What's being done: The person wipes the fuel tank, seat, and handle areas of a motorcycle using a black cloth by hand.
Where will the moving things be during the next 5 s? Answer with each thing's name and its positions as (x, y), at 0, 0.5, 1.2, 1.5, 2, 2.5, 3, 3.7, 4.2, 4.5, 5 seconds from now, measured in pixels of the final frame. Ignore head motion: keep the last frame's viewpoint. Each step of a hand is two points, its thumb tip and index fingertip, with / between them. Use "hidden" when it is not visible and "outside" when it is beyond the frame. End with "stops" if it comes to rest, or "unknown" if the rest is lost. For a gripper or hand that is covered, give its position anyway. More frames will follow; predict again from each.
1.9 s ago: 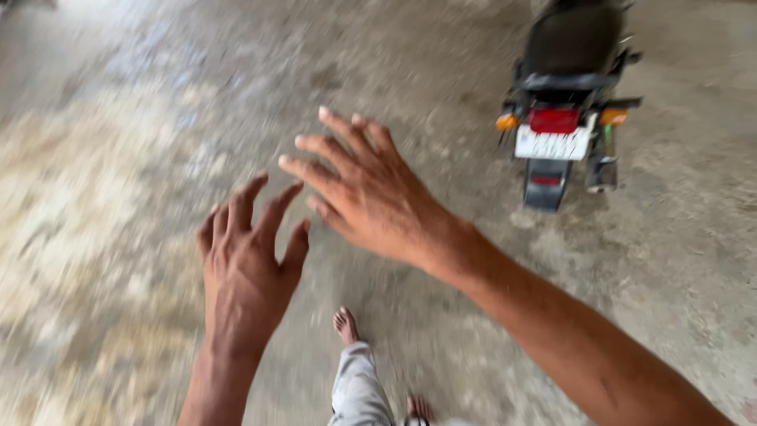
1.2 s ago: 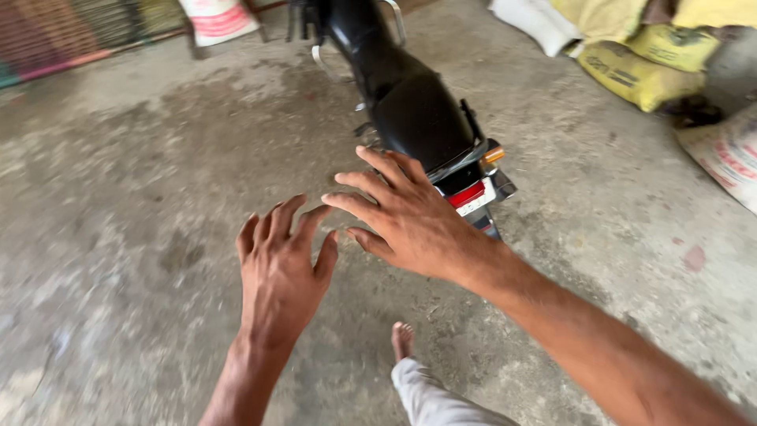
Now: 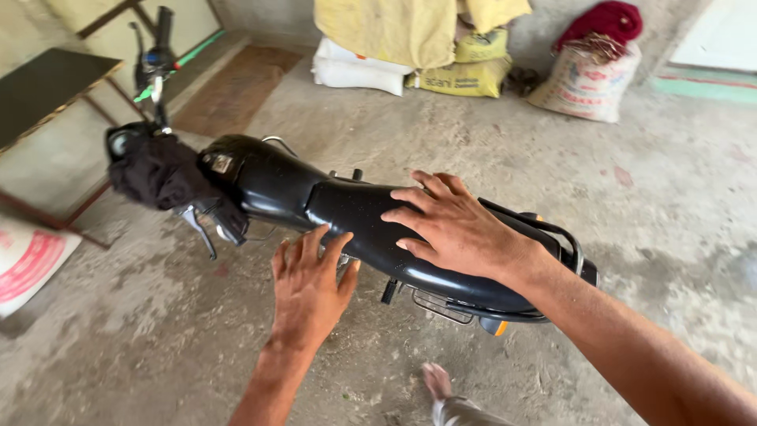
black cloth: (160, 172) (160, 172) (160, 172) (157, 154) (144, 86) (209, 74) (244, 153) (261, 179) (261, 160) (291, 165) (270, 156)
left hand: (355, 263)/(344, 232) (249, 189)/(235, 168) (141, 164)/(114, 136) (156, 169)/(139, 140) (142, 92)/(142, 78) (197, 86)/(207, 75) (223, 140)/(224, 131) (232, 126)/(227, 113) stops
right hand: (405, 248)/(389, 217) (268, 186)/(253, 166) (154, 180)/(128, 139) (174, 190)/(176, 162) (137, 42)/(158, 46) (189, 45)/(219, 40) (224, 172)/(237, 135) (246, 196)/(262, 171) (245, 185)/(260, 166) (275, 153)/(294, 158) (262, 159)/(280, 149)

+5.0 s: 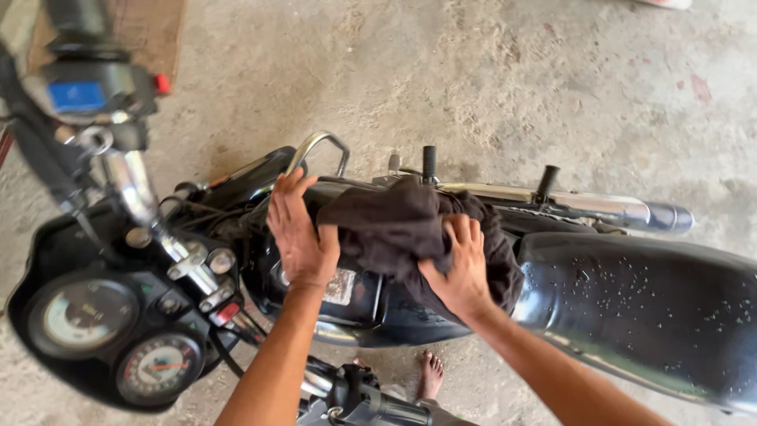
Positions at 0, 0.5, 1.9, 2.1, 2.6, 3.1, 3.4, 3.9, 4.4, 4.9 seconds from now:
black cloth: (420, 243) (376, 271) (334, 260) (376, 238) (377, 234) (455, 249) (459, 286) (447, 288) (519, 311) outside
left hand: (330, 211)/(311, 176) (282, 224)/(285, 183) (313, 165)/(305, 148) (301, 165)/(300, 153) (323, 174)/(314, 157) (402, 195)/(393, 170) (391, 222)/(380, 194) (438, 266)/(429, 232) (422, 265)/(442, 252) (600, 264)/(615, 246)
right hand: (417, 258)/(437, 226) (346, 356)/(341, 312) (308, 214)/(307, 186) (400, 205)/(408, 176) (311, 282)/(328, 233) (416, 242)/(444, 216) (492, 327)/(493, 283) (461, 351)/(456, 312) (655, 292)/(696, 264) outside

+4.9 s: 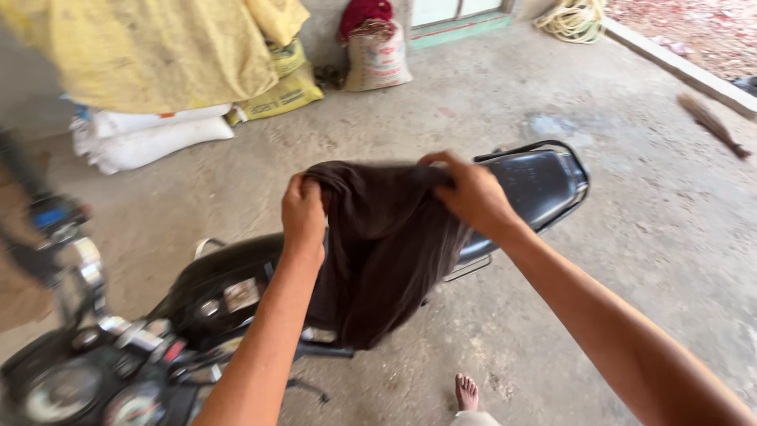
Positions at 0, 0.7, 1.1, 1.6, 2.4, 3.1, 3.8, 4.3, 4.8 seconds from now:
black cloth: (381, 243) (502, 207) (491, 191) (508, 191) (503, 181) (514, 176) (476, 237) (512, 188) (529, 215)
left hand: (314, 178)/(325, 171) (471, 162)/(463, 149) (496, 188)/(483, 170) (525, 159)/(505, 146) (489, 186)/(486, 177) (511, 169)/(503, 165) (441, 159)/(432, 156) (471, 158)/(462, 147) (474, 161)/(467, 155)
right hand: (442, 192)/(431, 162) (484, 182)/(491, 156) (482, 204)/(489, 180) (514, 161)/(512, 153) (494, 212)/(499, 190) (514, 190)/(521, 175) (463, 255)/(457, 236) (480, 188)/(489, 174) (522, 219)/(548, 197)

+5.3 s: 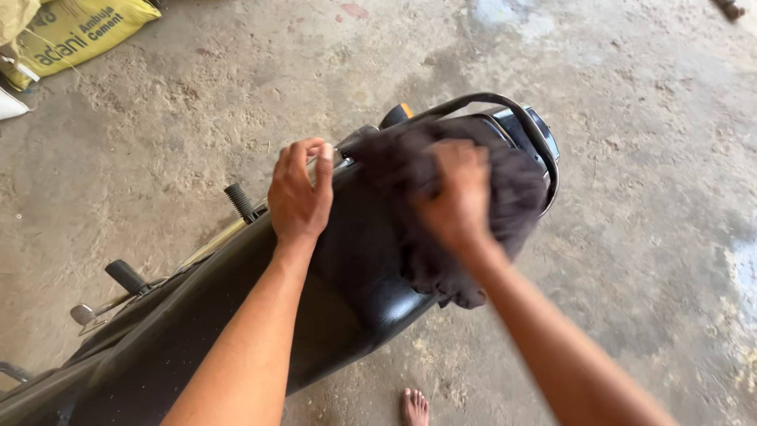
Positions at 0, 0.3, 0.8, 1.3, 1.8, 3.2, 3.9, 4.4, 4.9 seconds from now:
black cloth: (455, 207) (394, 335) (400, 235) (396, 217) (416, 120) (410, 251) (323, 331) (265, 326) outside
left hand: (327, 150)/(321, 147) (326, 162)/(320, 155) (330, 167)/(321, 160) (326, 179)/(319, 160) (317, 173)/(326, 171) (322, 172)/(329, 164) (197, 297)/(196, 280) (88, 387)/(69, 366) outside
right hand: (416, 185)/(426, 152) (377, 361)/(361, 346) (354, 212)/(361, 170) (360, 228)/(383, 187) (493, 32)/(492, 46) (401, 251)/(392, 221) (238, 380)/(232, 336) (262, 337)/(255, 300) outside

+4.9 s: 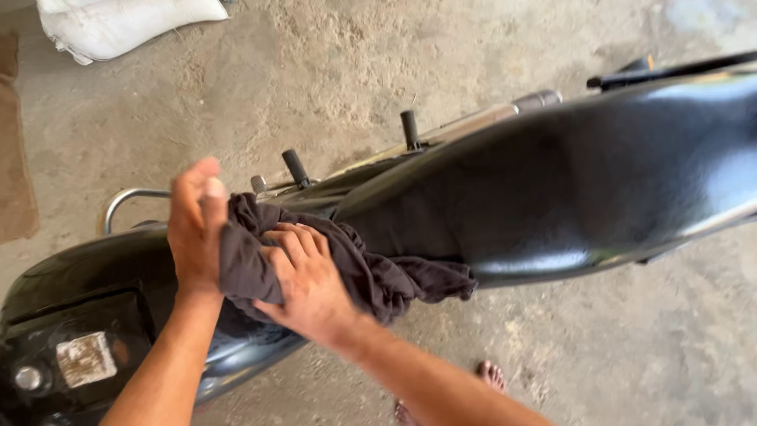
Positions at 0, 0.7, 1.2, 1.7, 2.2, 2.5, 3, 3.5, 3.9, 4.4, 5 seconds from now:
black cloth: (325, 266) (305, 288) (271, 359) (163, 337) (247, 338) (248, 285) (255, 307) (296, 339) (313, 322) (284, 290) (310, 281)
left hand: (214, 181)/(210, 160) (157, 196)/(136, 162) (168, 193)/(167, 159) (73, 195)/(111, 171) (151, 237)/(150, 201) (191, 247)/(148, 204) (183, 324)/(220, 328) (116, 277)/(91, 252) (116, 280)/(88, 247) (96, 288)/(76, 250) (100, 286)/(82, 250)
right hand: (258, 293)/(268, 243) (276, 313)/(286, 262) (270, 398)/(240, 372) (134, 406)/(106, 334) (239, 357)/(227, 308) (217, 197)/(235, 138) (271, 311)/(292, 246) (290, 329)/(272, 277) (307, 352)/(293, 302) (257, 341)/(249, 299) (255, 219)/(277, 198)

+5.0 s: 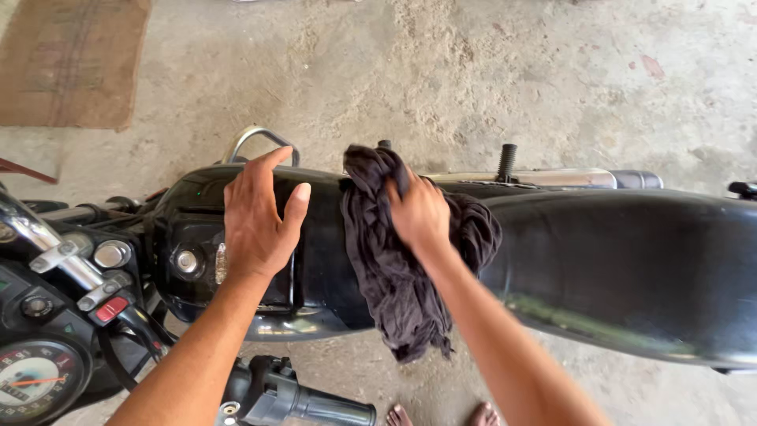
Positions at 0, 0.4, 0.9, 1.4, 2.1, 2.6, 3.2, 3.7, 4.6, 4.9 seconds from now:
black cloth: (412, 251) (423, 245) (401, 260) (393, 267) (367, 246) (392, 253) (363, 257) (372, 208) (308, 218) (303, 225)
left hand: (307, 184)/(286, 149) (305, 183)/(279, 145) (285, 179)/(292, 168) (258, 173)/(251, 141) (248, 166)/(253, 142) (246, 162)/(225, 136) (261, 163)/(221, 125) (257, 153)/(228, 124) (224, 188)/(203, 159) (232, 182)/(199, 167)
right hand: (389, 178)/(406, 167) (353, 220)/(371, 193) (358, 303)/(350, 257) (349, 345)/(343, 318) (291, 251)/(300, 193) (361, 187)/(393, 176) (303, 163)/(309, 172) (290, 170)/(292, 135) (229, 199)/(236, 126) (240, 194)/(250, 149)

